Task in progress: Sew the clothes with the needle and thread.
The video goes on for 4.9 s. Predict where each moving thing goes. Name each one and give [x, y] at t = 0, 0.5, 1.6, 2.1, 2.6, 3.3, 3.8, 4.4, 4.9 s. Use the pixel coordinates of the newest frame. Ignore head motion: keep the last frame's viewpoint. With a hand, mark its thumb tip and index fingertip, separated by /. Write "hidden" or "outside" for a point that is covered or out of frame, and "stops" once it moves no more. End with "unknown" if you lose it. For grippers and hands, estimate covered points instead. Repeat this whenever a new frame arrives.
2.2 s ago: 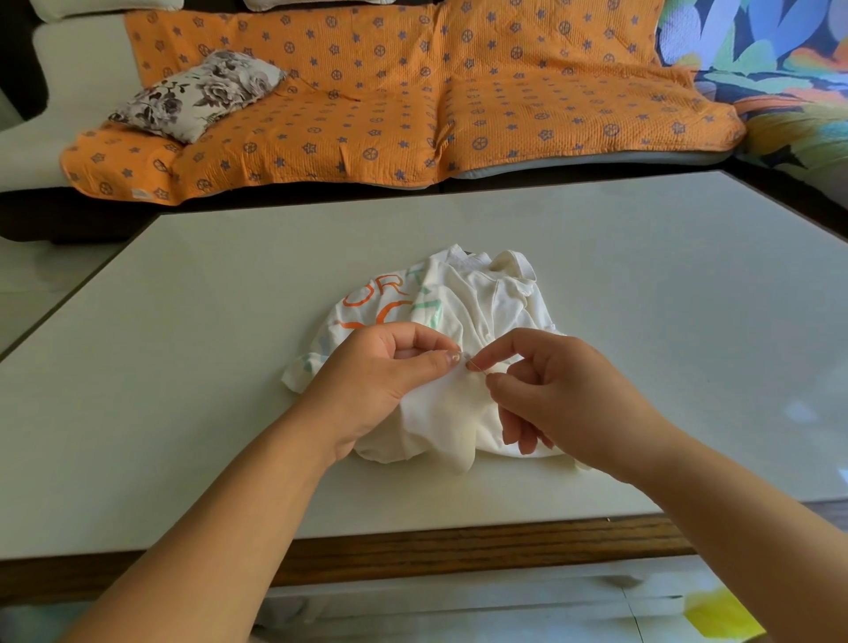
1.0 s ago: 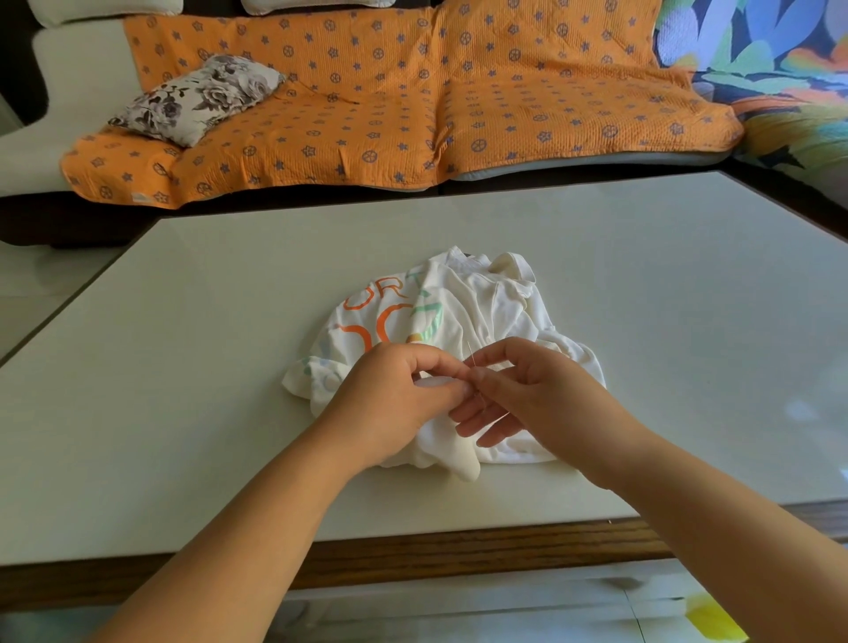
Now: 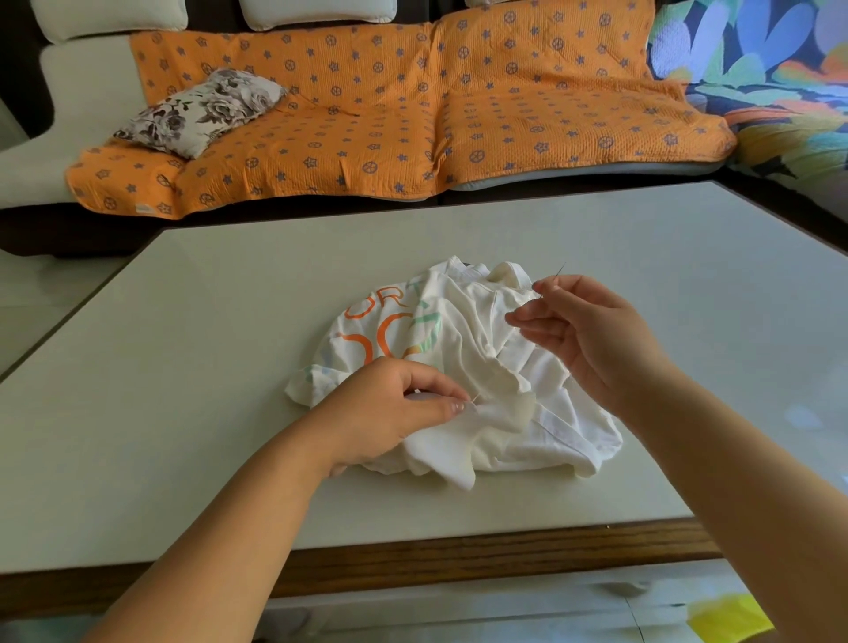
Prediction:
sewing needle with white thread: [553, 277] [577, 293] [468, 381] [460, 383] [462, 402] [463, 409] [462, 409] [464, 401] [461, 385]
left hand: [461, 404]/[475, 404] [438, 400]/[454, 401] [443, 390]/[456, 389] [442, 397]/[455, 390] [444, 398]/[453, 392] [448, 399]/[458, 395] [448, 402]/[457, 395] [455, 407]/[461, 398] [462, 399]/[466, 394]
right hand: [544, 287]/[534, 292] [583, 303]/[571, 309] [491, 377]/[481, 391] [477, 393]/[463, 389] [491, 413]/[471, 413] [483, 420]/[468, 422] [481, 419]/[464, 421] [476, 412]/[466, 418] [479, 395]/[463, 390]

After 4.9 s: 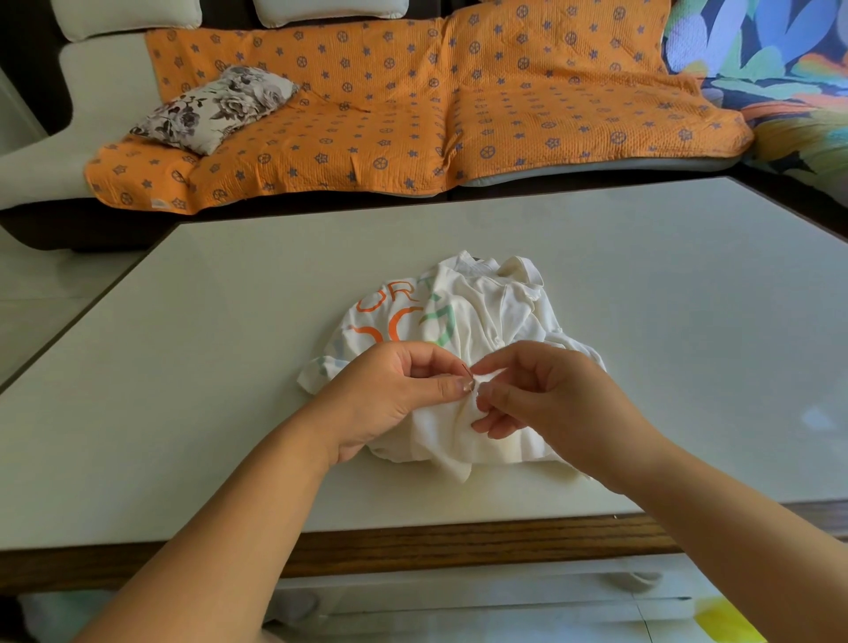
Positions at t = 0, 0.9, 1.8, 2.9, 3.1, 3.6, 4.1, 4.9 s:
sewing needle with white thread: [472, 375] [556, 290] [598, 289] [618, 317] [558, 306] [485, 346] [487, 352] [460, 369]
left hand: [472, 389]/[476, 384] [463, 394]/[471, 395] [426, 385]/[434, 387] [385, 356]/[389, 355] [430, 362]/[428, 362] [460, 376]/[462, 374] [461, 367]/[466, 363] [451, 369]/[461, 366]
right hand: [489, 385]/[473, 380] [549, 305]/[549, 302] [606, 293]/[597, 298] [628, 316]/[616, 322] [569, 308]/[562, 318] [492, 350]/[486, 359] [507, 363]/[492, 365] [487, 380]/[464, 381]

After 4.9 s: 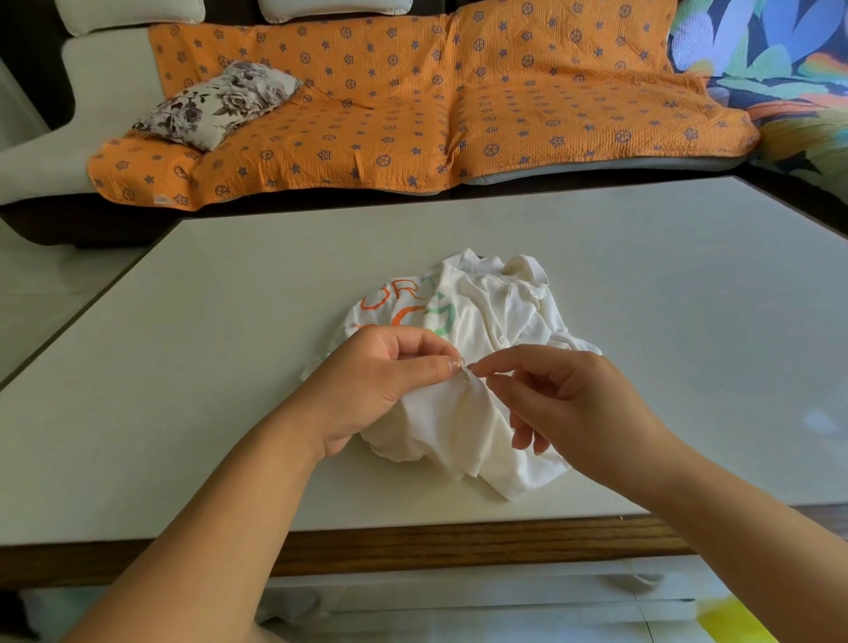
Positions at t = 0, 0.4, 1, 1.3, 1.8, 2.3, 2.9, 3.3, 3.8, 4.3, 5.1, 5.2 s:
sewing needle with white thread: [466, 367] [469, 367] [468, 367] [468, 369] [475, 379] [477, 369] [558, 291] [547, 291] [485, 370] [495, 348] [514, 331] [484, 360]
left hand: [457, 367]/[468, 364] [458, 368]/[469, 365] [456, 370]/[467, 370] [457, 371]/[468, 370] [468, 382]/[475, 381] [489, 379]/[488, 380] [485, 386]/[489, 384] [471, 390]/[479, 388] stops
right hand: [494, 378]/[471, 379] [494, 379]/[471, 380] [496, 378]/[472, 378] [494, 379]/[471, 383] [492, 386]/[480, 395] [491, 377]/[474, 370] [548, 302]/[549, 299] [553, 308]/[536, 301] [493, 373]/[491, 384] [507, 359]/[486, 353] [526, 343]/[503, 345] [504, 368]/[477, 366]

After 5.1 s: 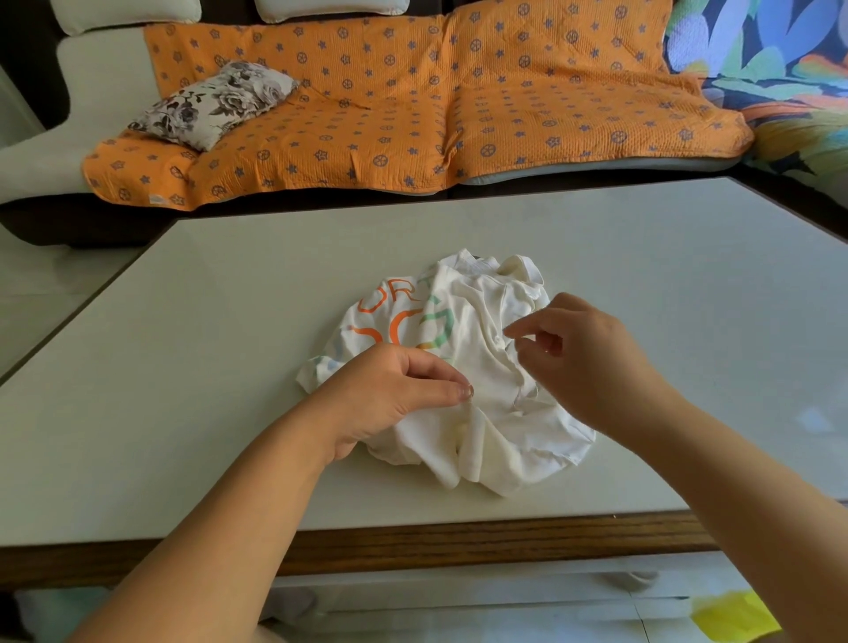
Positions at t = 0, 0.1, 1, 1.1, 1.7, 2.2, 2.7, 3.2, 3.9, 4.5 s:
sewing needle with white thread: [507, 331] [477, 360] [505, 337] [515, 331] [489, 338] [483, 346] [495, 353] [509, 338] [473, 377] [485, 379]
left hand: [469, 393]/[475, 391] [469, 392]/[474, 391] [465, 393]/[471, 390] [465, 392]/[471, 389] [461, 385]/[469, 388] [468, 388]/[472, 385] [468, 373]/[469, 376] [467, 373]/[470, 372] [469, 369]/[472, 368] [481, 380]/[481, 378]
right hand: [519, 344]/[497, 345] [497, 368]/[471, 366] [520, 331]/[513, 345] [529, 326]/[515, 336] [514, 338]/[482, 340] [487, 359]/[476, 370] [498, 367]/[500, 385] [535, 353]/[512, 341] [505, 396]/[476, 388] [498, 382]/[491, 394]

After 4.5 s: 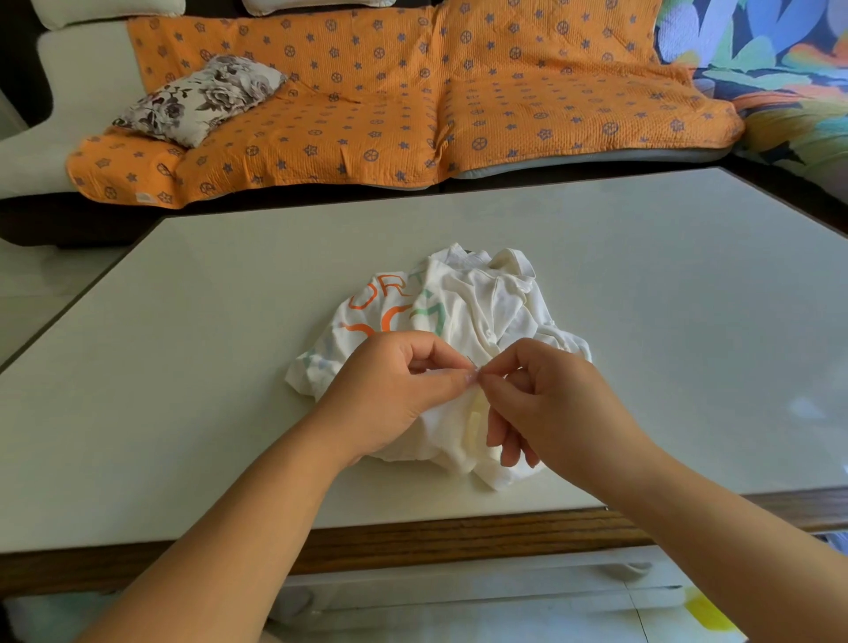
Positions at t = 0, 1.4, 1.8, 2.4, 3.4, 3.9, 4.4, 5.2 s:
sewing needle with white thread: [476, 374] [554, 267] [483, 358] [481, 352] [563, 315] [477, 368] [507, 344] [484, 359]
left hand: [471, 375]/[472, 373] [473, 395]/[487, 388] [469, 392]/[482, 386] [477, 395]/[486, 389] [468, 403]/[477, 398] [465, 400]/[475, 395] [469, 401]/[480, 396] [450, 375]/[460, 374]
right hand: [489, 377]/[482, 389] [563, 264]/[558, 271] [508, 350]/[476, 371] [486, 384]/[489, 388] [581, 301]/[581, 319] [492, 376]/[467, 379] [517, 338]/[510, 351] [480, 378]/[484, 391]

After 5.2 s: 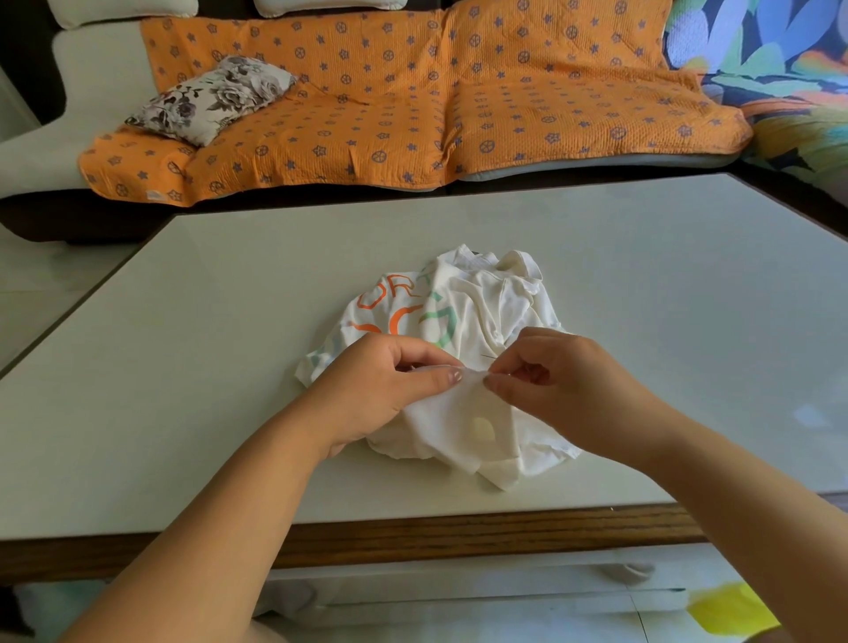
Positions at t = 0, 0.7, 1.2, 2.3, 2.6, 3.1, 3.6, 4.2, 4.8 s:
sewing needle with white thread: [493, 358] [483, 377] [478, 378] [476, 382] [476, 382] [473, 382] [474, 366] [518, 305] [581, 270]
left hand: [460, 373]/[469, 372] [463, 373]/[471, 375] [459, 372]/[470, 374] [463, 374]/[474, 375] [462, 374]/[473, 376] [470, 383]/[474, 381] [479, 381]/[481, 377] [489, 371]/[490, 370] [473, 393]/[482, 388]
right hand: [489, 377]/[493, 390] [498, 380]/[491, 382] [507, 388]/[482, 382] [508, 394]/[482, 391] [506, 393]/[480, 391] [490, 388]/[472, 390] [496, 379]/[468, 363] [518, 304]/[515, 316] [593, 270]/[585, 273]

